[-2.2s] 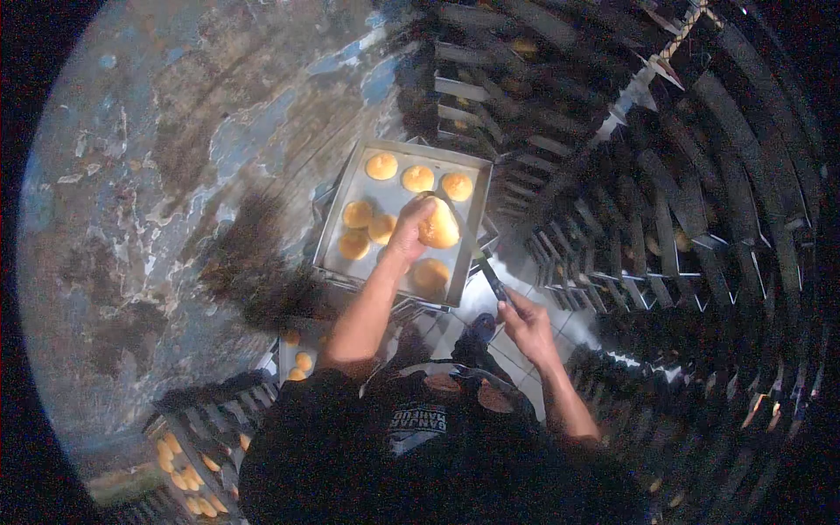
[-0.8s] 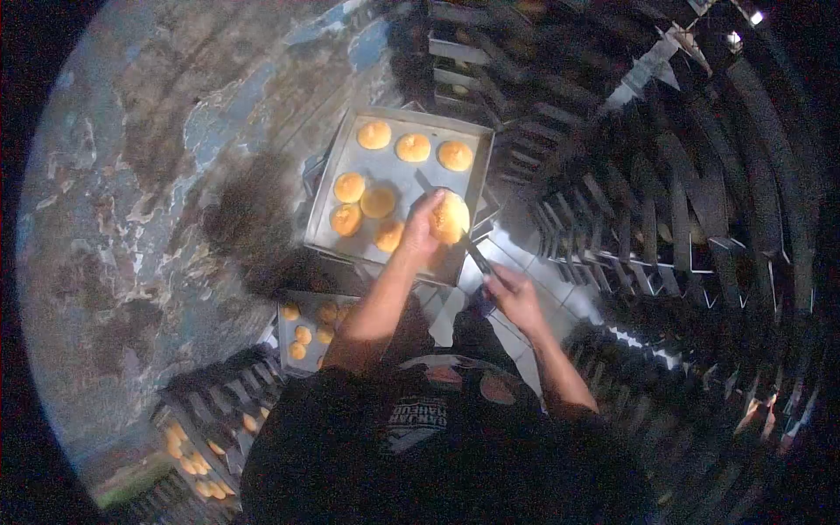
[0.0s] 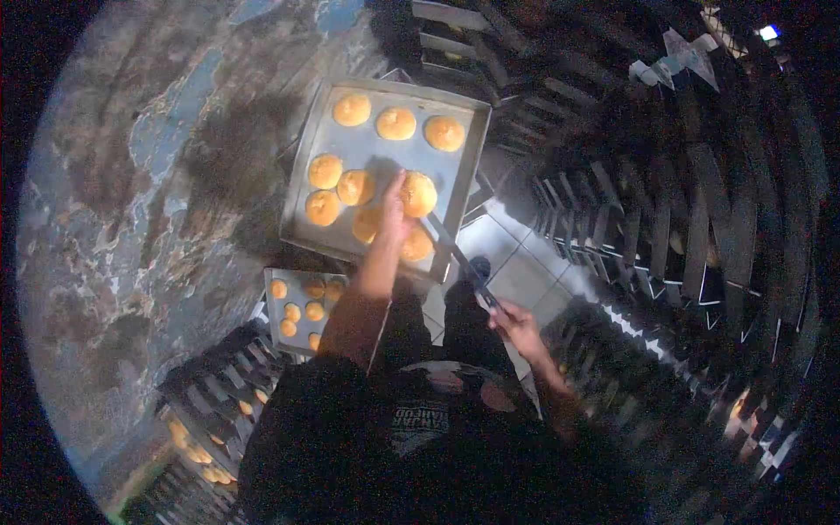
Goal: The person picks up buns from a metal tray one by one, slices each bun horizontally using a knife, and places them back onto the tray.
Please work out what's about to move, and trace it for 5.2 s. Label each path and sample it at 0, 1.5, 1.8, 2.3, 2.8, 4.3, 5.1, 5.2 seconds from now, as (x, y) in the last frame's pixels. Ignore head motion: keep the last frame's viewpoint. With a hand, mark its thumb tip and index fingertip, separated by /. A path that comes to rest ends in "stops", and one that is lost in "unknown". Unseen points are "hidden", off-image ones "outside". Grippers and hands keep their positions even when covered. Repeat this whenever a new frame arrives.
long knife with black handle: (455, 253) (459, 271) (462, 278) (458, 307) (463, 309) (463, 266) (441, 204) (442, 203)
golden round bun: (444, 133) (411, 192) (417, 200) (415, 212) (429, 214) (445, 227) (443, 202) (437, 193)
left hand: (401, 171)/(413, 172) (387, 161)/(411, 162) (393, 168)/(414, 172) (390, 180)/(425, 171) (404, 178)/(440, 177) (437, 193)/(450, 189) (431, 170)/(441, 173) (425, 161)/(434, 164)
right hand: (494, 314)/(491, 304) (471, 330)/(478, 302) (473, 341)/(482, 314) (469, 358)/(481, 335) (475, 363)/(489, 342) (479, 326)/(486, 295) (460, 266)/(464, 247) (465, 258)/(469, 238)

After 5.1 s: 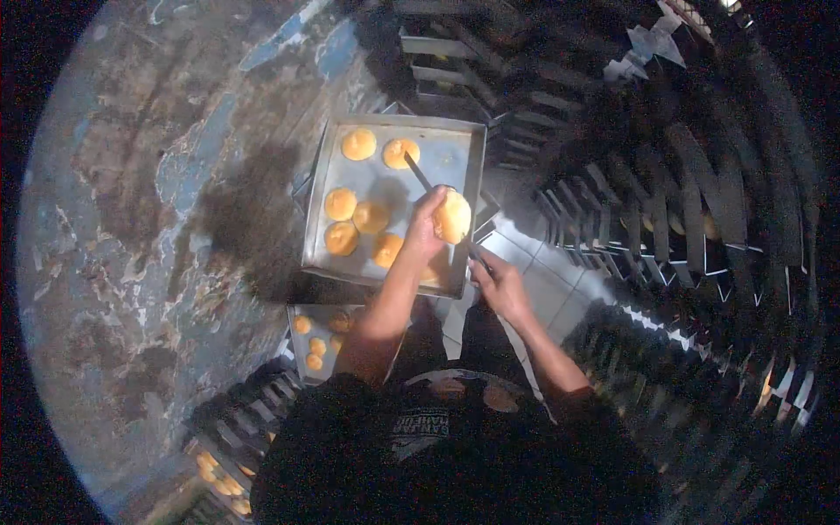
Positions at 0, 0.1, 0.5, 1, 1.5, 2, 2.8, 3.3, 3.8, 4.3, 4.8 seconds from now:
long knife with black handle: (450, 218) (451, 218) (511, 282) (522, 272) (444, 198) (410, 252) (428, 250) (438, 275) (461, 247) (455, 220) (447, 226)
golden round bun: (451, 217) (446, 210) (446, 169) (461, 166) stops
golden round bun: (400, 154) (400, 154) (400, 154) (407, 150) (389, 162) (371, 182) (411, 200) (407, 205) (442, 221) (446, 209) (425, 191)
left hand: (438, 189)/(446, 191) (431, 181)/(440, 184) (416, 150)/(425, 157) (416, 143)/(390, 148) (353, 158)/(379, 146) (335, 166)/(374, 161) (383, 178)/(409, 179) (373, 180)/(398, 177) (412, 189)/(434, 186) (415, 181)/(440, 182) (390, 167)/(418, 168)
right hand: (474, 272)/(476, 256) (478, 264)/(480, 247) (533, 330)/(530, 321) (540, 325)/(540, 314) (475, 280)/(480, 251) (440, 326)/(447, 295) (449, 325)/(457, 294) (465, 351)/(472, 320) (474, 323)/(485, 293) (474, 279)/(478, 257) (472, 276)/(474, 254)

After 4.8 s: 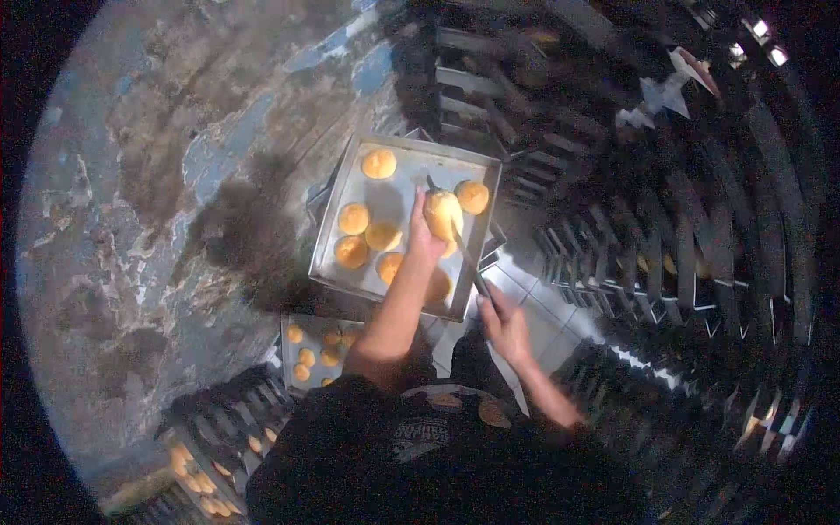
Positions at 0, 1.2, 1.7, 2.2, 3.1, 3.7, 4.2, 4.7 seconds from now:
long knife with black handle: (463, 249) (494, 286) (477, 245) (434, 253) (456, 287) (473, 268) (458, 271) (445, 258)
golden round bun: (444, 215) (422, 185) stops
golden round bun: (378, 163) (380, 162) (389, 156) (389, 198) (417, 227) (452, 245) (430, 228) (418, 217)
left hand: (415, 189)/(440, 193) (369, 159)/(360, 174) (384, 156)/(386, 155) (355, 177)/(387, 173) (394, 188)/(416, 192) (426, 201)/(450, 208) (401, 192)/(426, 192) (390, 187)/(415, 190)
right hand: (482, 297)/(485, 277) (508, 331)/(508, 324) (494, 304)/(490, 299) (463, 322)/(470, 295) (483, 357)/(491, 328) (487, 333)/(497, 305) (480, 332)/(484, 307) (468, 302)/(470, 280)

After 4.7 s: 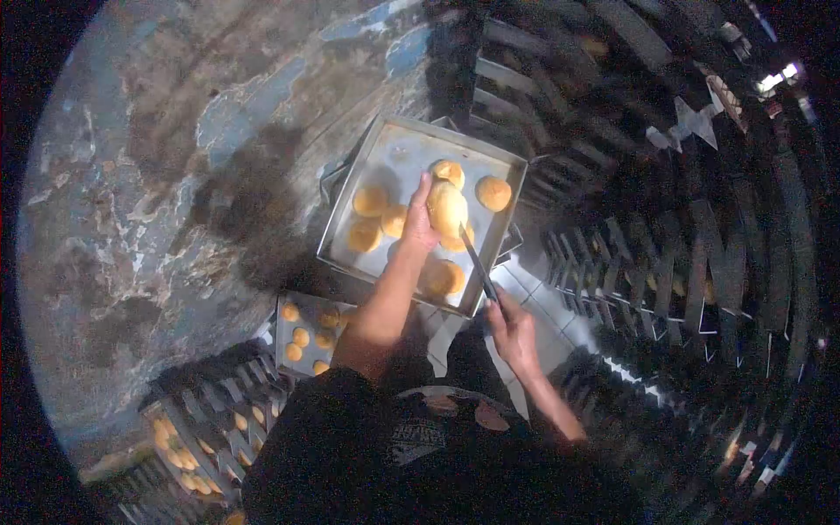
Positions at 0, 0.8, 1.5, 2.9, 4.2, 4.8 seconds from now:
long knife with black handle: (472, 255) (463, 259) (497, 256) (351, 339) (551, 238) (482, 264)
metal baking tray of buns: (423, 214) (423, 214) (426, 212) (313, 340) (308, 335) (308, 335)
golden round bun: (454, 239) (454, 239) (458, 229) (333, 332) stops
golden round bun: (493, 193) (493, 193) (499, 187) (324, 297) (317, 301) (317, 301)
golden round bun: (449, 173) (449, 173) (450, 171) (306, 320) stops
golden round bun: (448, 209) (417, 170) (404, 144) (277, 337) stops
golden round bun: hidden hidden hidden hidden (488, 226) (438, 197)
left hand: (421, 173)/(446, 180) (380, 149)/(404, 149) (419, 270)/(408, 269) (339, 378)/(336, 376) (487, 219)/(484, 212) (394, 179)/(441, 176)
right hand: (492, 303)/(495, 280) (486, 309)/(486, 298) (532, 309)/(532, 292) (368, 358)/(375, 345) (562, 301)/(559, 286) (502, 345)/(510, 312)

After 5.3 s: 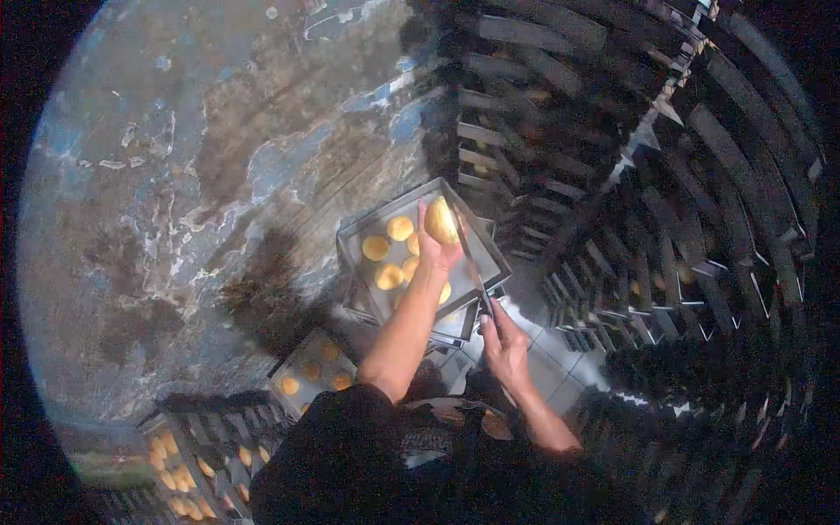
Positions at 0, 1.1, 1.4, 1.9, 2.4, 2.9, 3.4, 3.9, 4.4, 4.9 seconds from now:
long knife with black handle: (472, 266) (485, 276) (492, 263) (489, 273) (494, 284) (529, 322) (526, 268) (468, 253) (464, 265) (481, 256)
golden round bun: (442, 220) (454, 236) (468, 242) (464, 242) (469, 249) (491, 270) stops
golden round bun: (453, 235) (453, 235) (453, 235) (453, 235) (453, 235) (453, 235) (465, 219) (431, 218) (430, 226) (459, 240)
left hand: (416, 203)/(446, 205) (438, 209)/(454, 210) (453, 214)/(464, 216) (450, 213)/(462, 216) (455, 221)/(465, 224) (446, 234)/(437, 240) (460, 216)/(456, 219) (406, 206)/(427, 204) (409, 209)/(427, 210) (438, 214)/(452, 218)
right hand: (486, 318)/(493, 297) (503, 324)/(507, 304) (502, 306)/(508, 287) (507, 311)/(510, 295) (519, 326)/(519, 314) (549, 357)/(549, 353) (544, 308)/(541, 303) (488, 303)/(492, 287) (480, 320)/(488, 302) (492, 298)/(494, 281)

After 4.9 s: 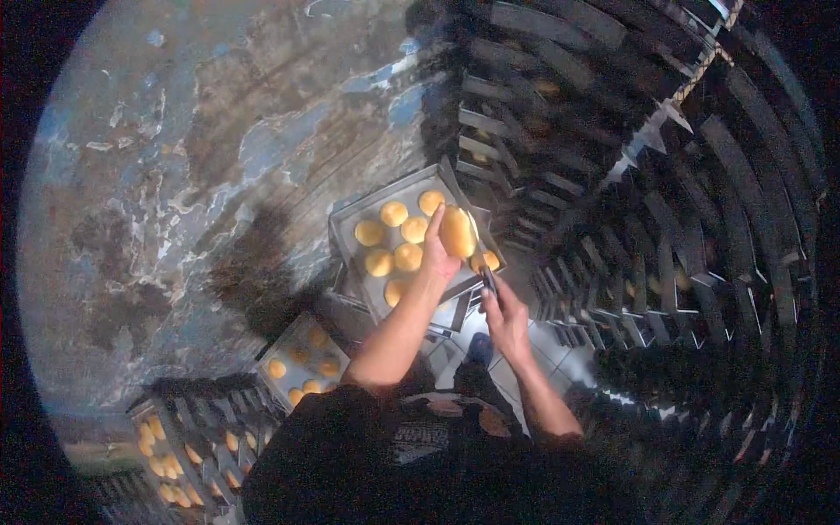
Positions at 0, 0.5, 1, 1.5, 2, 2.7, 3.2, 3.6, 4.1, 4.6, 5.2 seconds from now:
long knife with black handle: (479, 251) (484, 250) (483, 261) (487, 269) (482, 265) (511, 301) (506, 264) (458, 236) (440, 250) (445, 248) (461, 238)
golden round bun: (457, 232) (465, 232) (456, 227) (465, 241) (473, 249) (457, 234) (457, 234) (457, 234) (457, 234) (457, 234) hidden
golden round bun: (430, 202) (430, 202) (430, 202) (430, 202) (430, 202) (430, 202) (441, 199) (412, 208) (398, 210) (411, 215) (445, 228)
left hand: (436, 204)/(450, 209) (438, 205)/(457, 209) (427, 201)/(453, 206) (440, 213)/(463, 217) (445, 226)/(465, 230) (434, 197)/(425, 197) (445, 193)/(435, 192) (388, 192)/(406, 193) (374, 190)/(395, 193) (395, 189)/(411, 195) (419, 194)/(440, 206)
right hand: (488, 295)/(491, 277) (494, 293)/(497, 275) (500, 304)/(501, 286) (502, 301)/(501, 287) (497, 290)/(497, 282) (537, 335)/(533, 334) (527, 297)/(524, 298) (481, 279)/(479, 268) (463, 300)/(469, 283) (464, 297)/(470, 278) (475, 276)/(479, 260)

